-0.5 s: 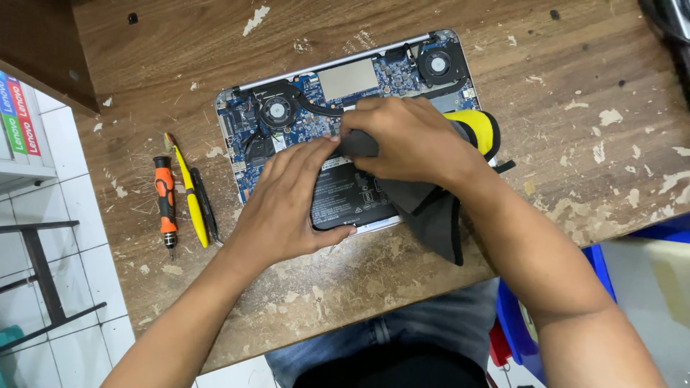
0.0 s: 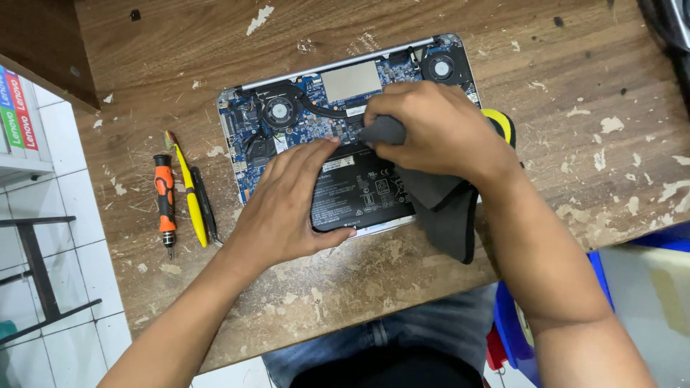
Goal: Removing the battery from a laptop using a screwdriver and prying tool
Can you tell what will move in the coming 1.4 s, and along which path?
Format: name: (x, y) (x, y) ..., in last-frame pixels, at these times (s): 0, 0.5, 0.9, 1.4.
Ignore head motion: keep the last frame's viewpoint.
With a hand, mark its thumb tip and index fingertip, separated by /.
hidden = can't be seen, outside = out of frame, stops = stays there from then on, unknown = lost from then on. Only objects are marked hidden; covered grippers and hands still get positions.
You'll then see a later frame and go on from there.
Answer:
grey and yellow cleaning cloth: (440, 192) (425, 212) (427, 210) (428, 222)
right hand: (382, 147)/(377, 129) (353, 181)/(342, 161) (359, 177)/(345, 155) (353, 202)/(338, 186)

